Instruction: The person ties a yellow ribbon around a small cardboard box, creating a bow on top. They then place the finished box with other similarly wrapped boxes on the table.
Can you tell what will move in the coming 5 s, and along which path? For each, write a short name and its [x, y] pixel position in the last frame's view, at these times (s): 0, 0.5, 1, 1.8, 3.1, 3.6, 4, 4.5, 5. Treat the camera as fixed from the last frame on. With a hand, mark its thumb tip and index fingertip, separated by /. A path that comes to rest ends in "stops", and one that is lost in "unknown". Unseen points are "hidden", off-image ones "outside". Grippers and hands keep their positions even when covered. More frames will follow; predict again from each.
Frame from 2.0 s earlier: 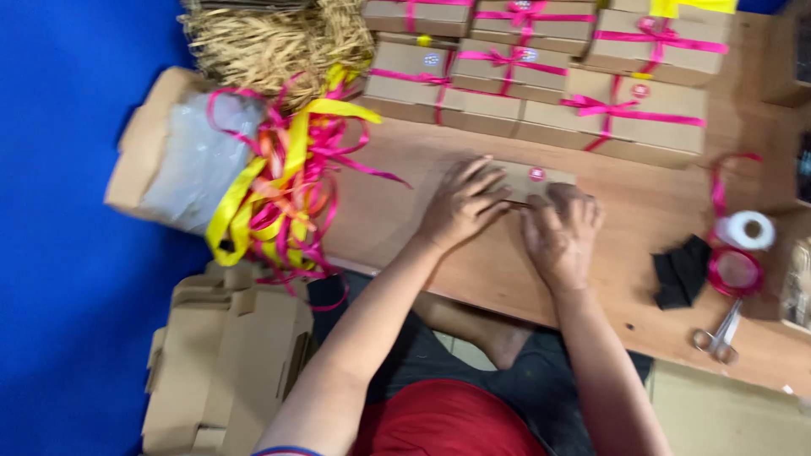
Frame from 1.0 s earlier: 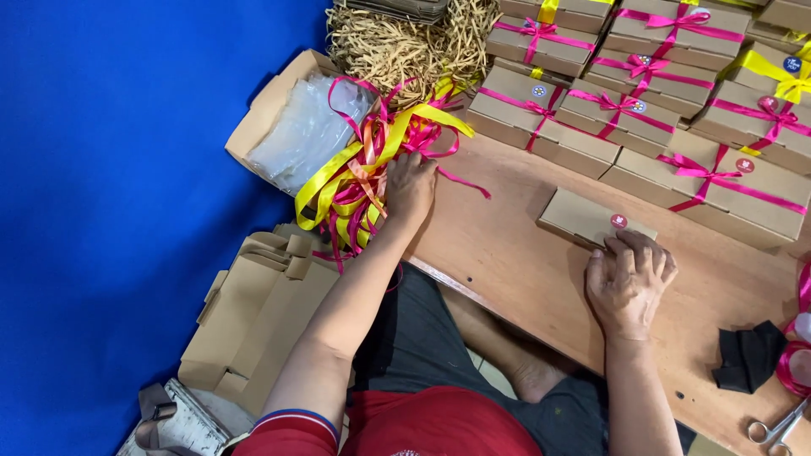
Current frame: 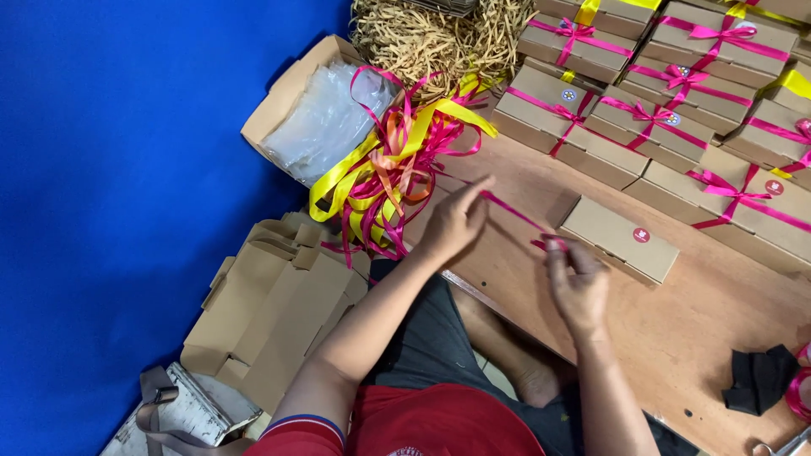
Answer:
thin pink ribbon: [507, 208] [553, 203] [615, 215] [560, 200] [388, 118] [388, 118] [388, 118] [388, 118] hidden
thin pink ribbon: hidden hidden hidden hidden [407, 217] [403, 221] [429, 241] [530, 252] [525, 237]
left hand: [484, 203]/[497, 183] [425, 154]/[415, 129] [419, 152]/[412, 128] [475, 223]/[478, 223] [404, 183]/[400, 176] [407, 192]/[399, 179] [400, 190]/[397, 176] [395, 183]/[394, 168] [399, 186]/[396, 162]
right hand: [552, 244]/[546, 244] [739, 265]/[725, 267] outside/[791, 326] [706, 235]/[696, 225] [430, 218]/[430, 203] [397, 232]/[412, 227] [462, 224]/[460, 222] [670, 265]/[672, 284] unknown

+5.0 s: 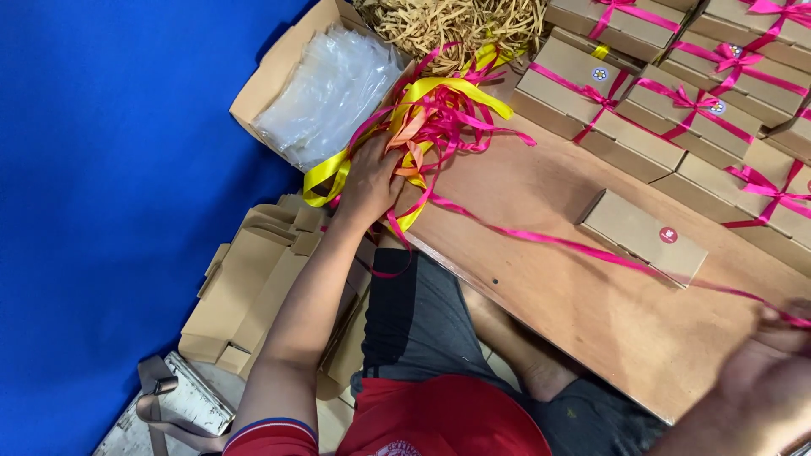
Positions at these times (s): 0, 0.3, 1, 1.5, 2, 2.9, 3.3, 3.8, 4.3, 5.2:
wide yellow ribbon: [416, 98] [416, 98] [416, 98] [416, 98] [416, 98] [416, 98] [416, 98] [307, 152] [227, 16] [592, 241]
thin pink ribbon: [548, 245] [549, 238] [456, 159] hidden hidden hidden hidden hidden hidden hidden
left hand: [406, 174]/[403, 149] [415, 178]/[405, 150] [399, 155]/[379, 108] [417, 190]/[416, 175] [413, 177]/[413, 169] [406, 198]/[421, 168] [310, 173]/[290, 148] [272, 156]/[273, 145] [92, 2]/outside [548, 232]/[572, 215]

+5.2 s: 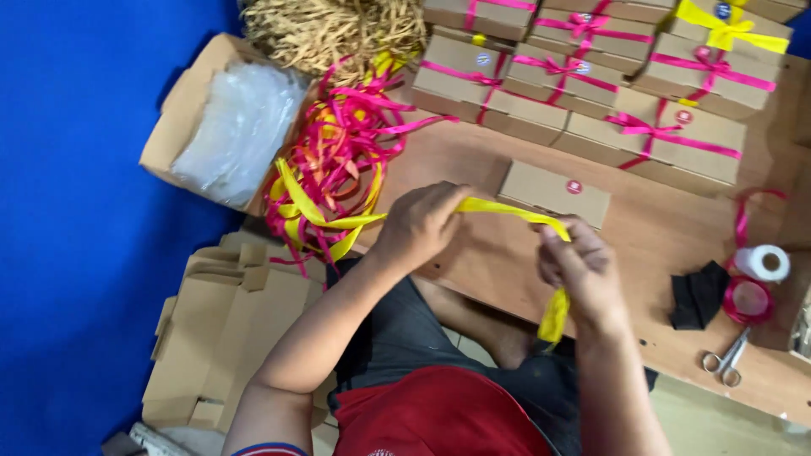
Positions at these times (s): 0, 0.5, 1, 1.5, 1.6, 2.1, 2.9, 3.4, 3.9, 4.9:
small cardboard box with red sticker: [554, 194] [554, 194] [554, 194] [554, 194] [554, 194] [554, 194] [554, 194] [554, 193] [562, 185] [518, 211]
wide yellow ribbon: [494, 208] [611, 206] [637, 195] [636, 230] [636, 237] [628, 233] [571, 213] [552, 215] [554, 219] [665, 234]
left hand: [459, 209]/[472, 188] [442, 196]/[447, 183] [462, 151]/[457, 167] [459, 155]/[461, 162] [455, 158]/[457, 164] [454, 169]/[455, 169] [456, 183]/[458, 189] [439, 180]/[442, 184] [439, 181]/[441, 186] [461, 194]/[459, 192]
right hand: [551, 229]/[537, 226] [744, 239]/[759, 239] outside outside outside [791, 285]/[797, 266] [575, 211]/[588, 180] [554, 218]/[582, 178] [561, 216]/[589, 174] [553, 224]/[581, 190]

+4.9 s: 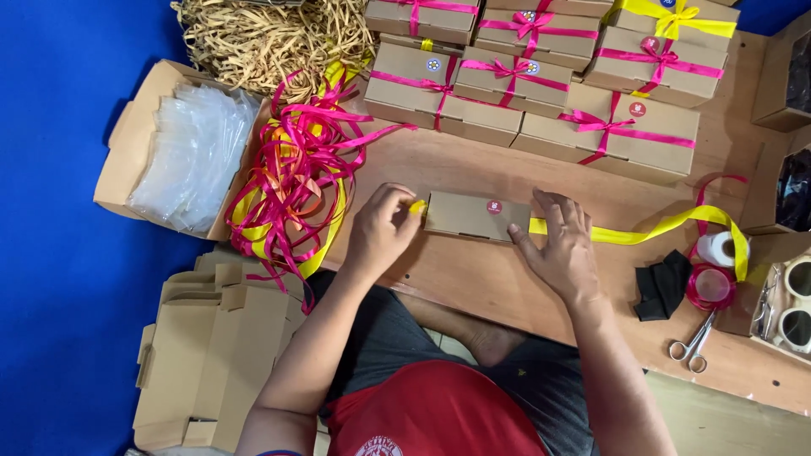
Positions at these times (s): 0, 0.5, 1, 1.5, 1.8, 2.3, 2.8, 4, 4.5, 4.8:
wide yellow ribbon: [615, 236] [591, 232] [583, 229] [584, 232] [586, 232] [609, 235] [562, 233] [511, 230] [501, 230] [498, 233]
left hand: [417, 208]/[414, 206] [457, 223]/[456, 220] [457, 227]/[448, 193] [458, 228]/[449, 194] [463, 229]/[460, 198] [478, 215]/[477, 212] [478, 216]/[480, 213] [478, 219]/[479, 218] [483, 239]/[480, 214] [477, 245]/[479, 215]
right hand: [511, 229]/[536, 194] [479, 221]/[483, 205] [494, 216]/[488, 205] [507, 217]/[499, 204] [509, 217]/[501, 203] [533, 212]/[530, 195] [553, 238]/[563, 232] [475, 249]/[470, 241] [453, 269]/[457, 249] [444, 281]/[447, 259]

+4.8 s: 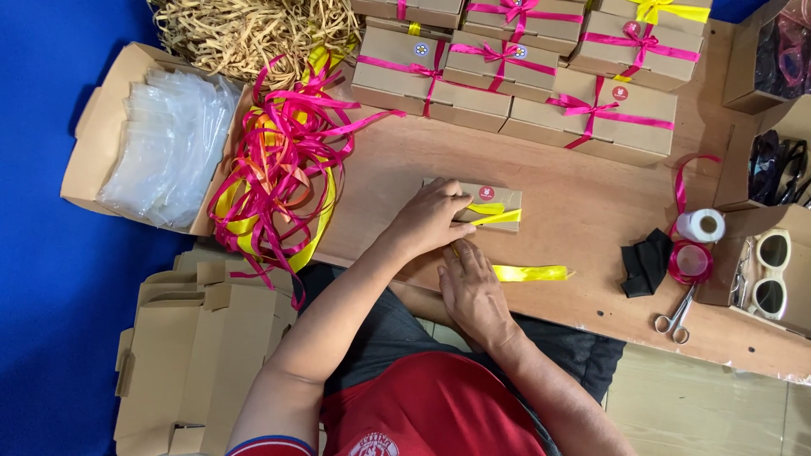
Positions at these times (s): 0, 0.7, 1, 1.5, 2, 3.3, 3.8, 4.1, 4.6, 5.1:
wide yellow ribbon: [492, 218] [476, 215] [475, 216] [473, 212] [470, 207] [456, 210] [474, 190] [477, 190] stops
left hand: [471, 231]/[471, 201] [464, 225]/[469, 206] [460, 224]/[466, 205] [459, 221]/[454, 222] [450, 203]/[445, 206] [478, 186]/[466, 184] [500, 124]/[486, 112] [481, 93]/[473, 69] [464, 220]/[470, 209] [468, 228]/[471, 208]
right hand: [441, 267]/[443, 245] [483, 217]/[485, 205] [484, 213]/[488, 209] [485, 211]/[491, 209] [489, 211]/[496, 211] [472, 233]/[476, 235] [473, 232]/[475, 233] [476, 232]/[472, 226] [472, 230]/[476, 232] [472, 233]/[481, 231]

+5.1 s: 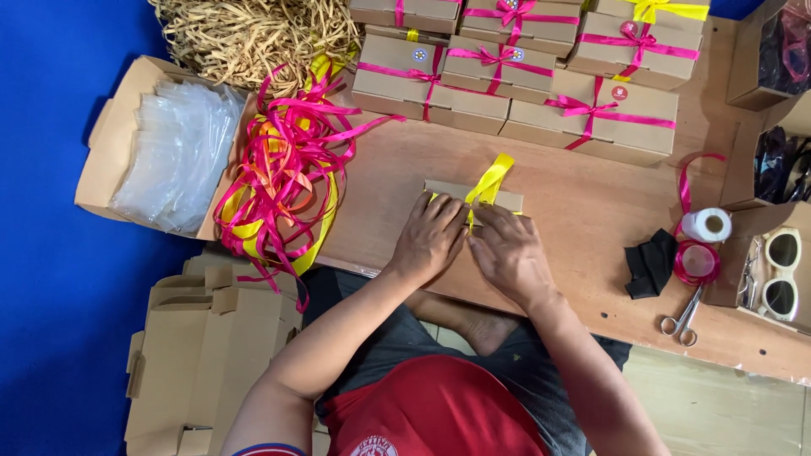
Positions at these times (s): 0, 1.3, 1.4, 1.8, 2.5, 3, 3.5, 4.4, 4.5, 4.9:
small cardboard box with red sticker: [473, 205] [475, 209] [474, 208] [473, 207] [473, 207] [472, 206] [474, 208] [476, 208] [475, 208] [493, 199]
left hand: [467, 229]/[469, 210] [474, 220]/[472, 212] [474, 220]/[473, 213] [470, 224]/[470, 218] [473, 228]/[473, 222] [474, 228]/[470, 229] [476, 226]/[474, 224] [468, 228]/[464, 221] [466, 227]/[464, 221] [475, 226]/[480, 212]
right hand: [470, 234]/[479, 233] [505, 178]/[505, 172] [506, 177]/[506, 171] [498, 172]/[499, 166] [499, 158]/[502, 151] [484, 167]/[488, 158] [482, 164]/[489, 157] [486, 169]/[495, 159] [485, 170]/[495, 159] [496, 189]/[498, 176]

